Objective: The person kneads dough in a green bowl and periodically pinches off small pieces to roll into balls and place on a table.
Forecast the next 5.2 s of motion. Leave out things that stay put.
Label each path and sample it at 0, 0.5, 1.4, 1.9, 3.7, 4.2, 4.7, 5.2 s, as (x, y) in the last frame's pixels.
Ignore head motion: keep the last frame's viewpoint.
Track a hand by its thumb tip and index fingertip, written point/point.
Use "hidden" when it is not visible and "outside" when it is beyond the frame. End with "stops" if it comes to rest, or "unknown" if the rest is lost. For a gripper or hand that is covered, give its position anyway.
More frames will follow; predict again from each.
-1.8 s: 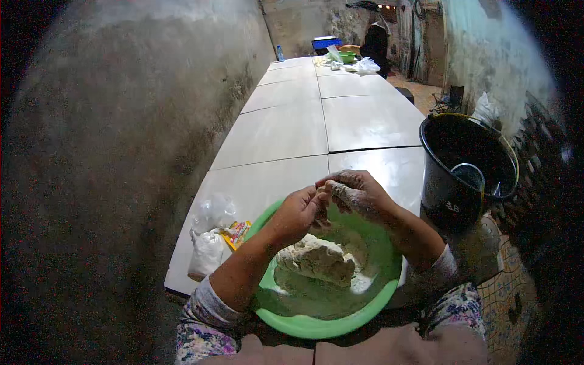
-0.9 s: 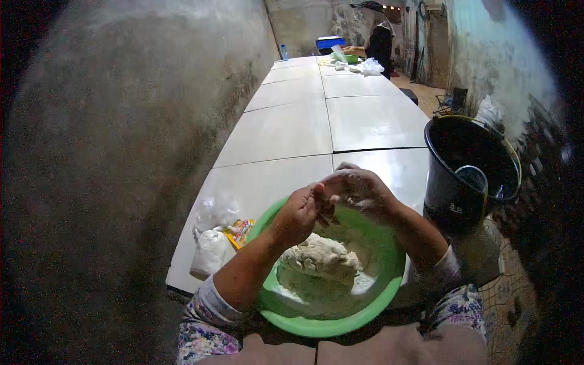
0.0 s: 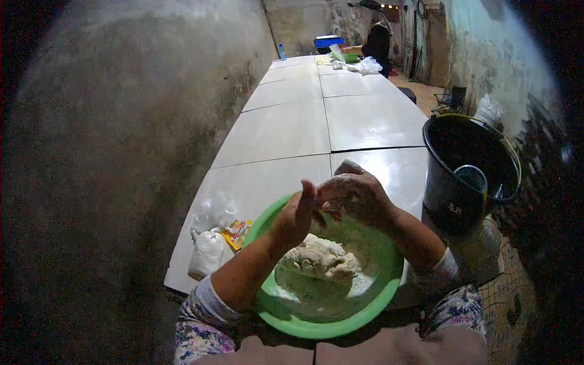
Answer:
left hand: (321, 182)/(341, 192) (316, 182)/(329, 185) (306, 175)/(338, 203) (332, 198)/(333, 218) (313, 175)/(321, 177) (327, 186)/(328, 182) (328, 187)/(329, 183) (323, 186)/(315, 173)
right hand: (329, 203)/(325, 186) (337, 186)/(333, 176) (331, 194)/(323, 192) (329, 187)/(323, 194) (333, 185)/(332, 173) (335, 184)/(327, 177) (336, 173)/(329, 176) (330, 180)/(327, 179)

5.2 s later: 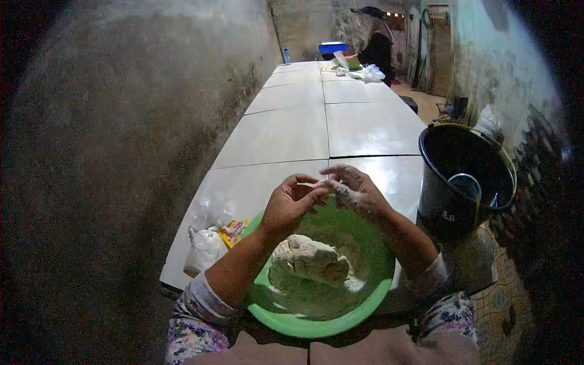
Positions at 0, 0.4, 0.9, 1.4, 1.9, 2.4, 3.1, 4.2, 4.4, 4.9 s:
left hand: (320, 190)/(313, 177) (322, 187)/(314, 173) (328, 191)/(311, 170) (324, 192)/(308, 168) (324, 191)/(307, 168) (317, 184)/(305, 167) (320, 189)/(323, 176) (319, 185)/(314, 171) (317, 184)/(313, 166) (318, 182)/(323, 184)
right hand: (327, 184)/(324, 183) (328, 199)/(323, 185) (331, 190)/(328, 189) (328, 201)/(320, 183) (330, 188)/(326, 186) (336, 201)/(323, 181) (329, 193)/(328, 180) (330, 194)/(323, 180) (331, 186)/(327, 175) (331, 184)/(330, 181)

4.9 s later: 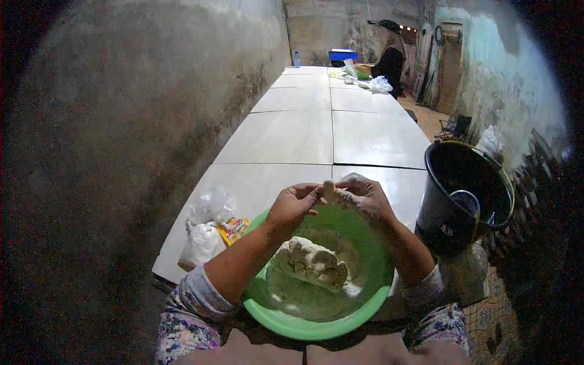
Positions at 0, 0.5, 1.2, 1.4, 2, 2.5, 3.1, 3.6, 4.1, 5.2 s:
small dough piece: (329, 191) (329, 190) (331, 198) (334, 195) (330, 195) (327, 198) (330, 192) (329, 194) (327, 195) (314, 192)
left hand: (323, 186)/(327, 189) (330, 195)/(331, 193) (329, 203)/(329, 199) (331, 198)/(331, 198) (327, 200)/(325, 188) (327, 197)/(329, 190) (327, 198)/(328, 188) (328, 193)/(329, 191) (324, 190)/(325, 189) (311, 180)/(307, 170)
right hand: (336, 190)/(334, 186) (334, 187)/(333, 185) (333, 194)/(330, 192) (333, 192)/(331, 190) (337, 186)/(334, 184) (333, 191)/(332, 190) (338, 185)/(334, 185) (332, 193)/(333, 191) (336, 191)/(334, 189) (329, 214)/(323, 193)

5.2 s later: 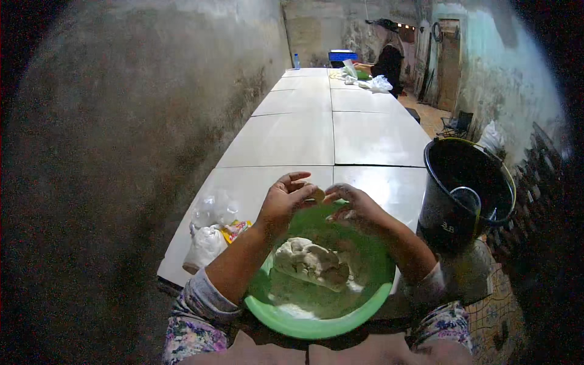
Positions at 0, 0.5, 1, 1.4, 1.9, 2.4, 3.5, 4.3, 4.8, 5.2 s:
small dough piece: (316, 194) (274, 154) (281, 174) (280, 173) (274, 173) (278, 171) stops
left hand: (313, 183)/(310, 173) (274, 143)/(270, 139) (286, 167)/(280, 162) (280, 166)/(276, 163) (277, 166)/(273, 167) (316, 223)/(321, 211) (305, 269)/(317, 250) (302, 269)/(317, 256) stops
right hand: (331, 215)/(325, 195) (328, 253)/(312, 244) (325, 252)/(321, 249) (334, 264)/(316, 244) (326, 261)/(317, 251) (328, 264)/(321, 253) (325, 268)/(317, 257) (327, 266)/(314, 258) (330, 272)/(318, 264) (326, 267)/(314, 262)

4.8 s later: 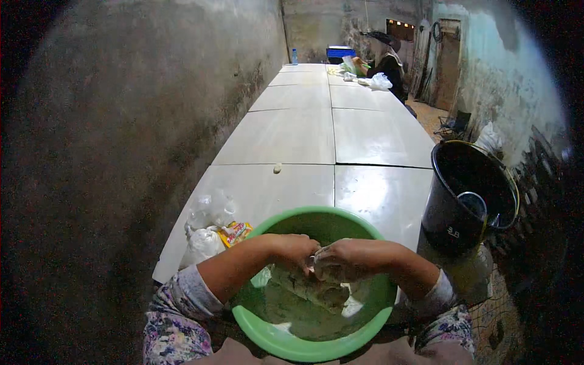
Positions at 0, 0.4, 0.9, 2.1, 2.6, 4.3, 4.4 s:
small dough piece: hidden hidden (316, 260) (312, 233) (307, 223) (314, 222) (314, 222)
left hand: (305, 274)/(318, 258) (306, 274)/(320, 261) (307, 274)/(322, 260) (299, 245)/(311, 242) (306, 234)/(318, 225) (313, 231)/(317, 227) (312, 229)/(317, 225)
right hand: (334, 278)/(321, 269) (330, 273)/(317, 268) (326, 254)/(317, 248) (314, 228)/(301, 232) (309, 224)/(304, 230) (322, 225)/(321, 216) (321, 221)/(319, 217)

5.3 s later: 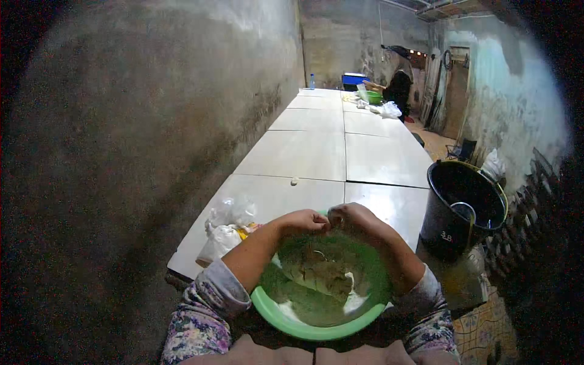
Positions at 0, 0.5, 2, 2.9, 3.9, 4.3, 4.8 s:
small dough piece: (328, 222) (323, 218) (331, 210) (336, 207) (329, 206) stops
left hand: (326, 226)/(329, 230) (327, 215)/(327, 221) (329, 212)/(334, 210) (333, 207)/(331, 212) (331, 217)/(331, 199) (330, 210)/(332, 198) (331, 202)/(331, 198)
right hand: (337, 222)/(334, 218) (335, 213)/(334, 211) (332, 213)/(329, 207) (339, 210)/(341, 208) (332, 207)/(331, 210) (335, 197)/(335, 204) (334, 194)/(332, 201)

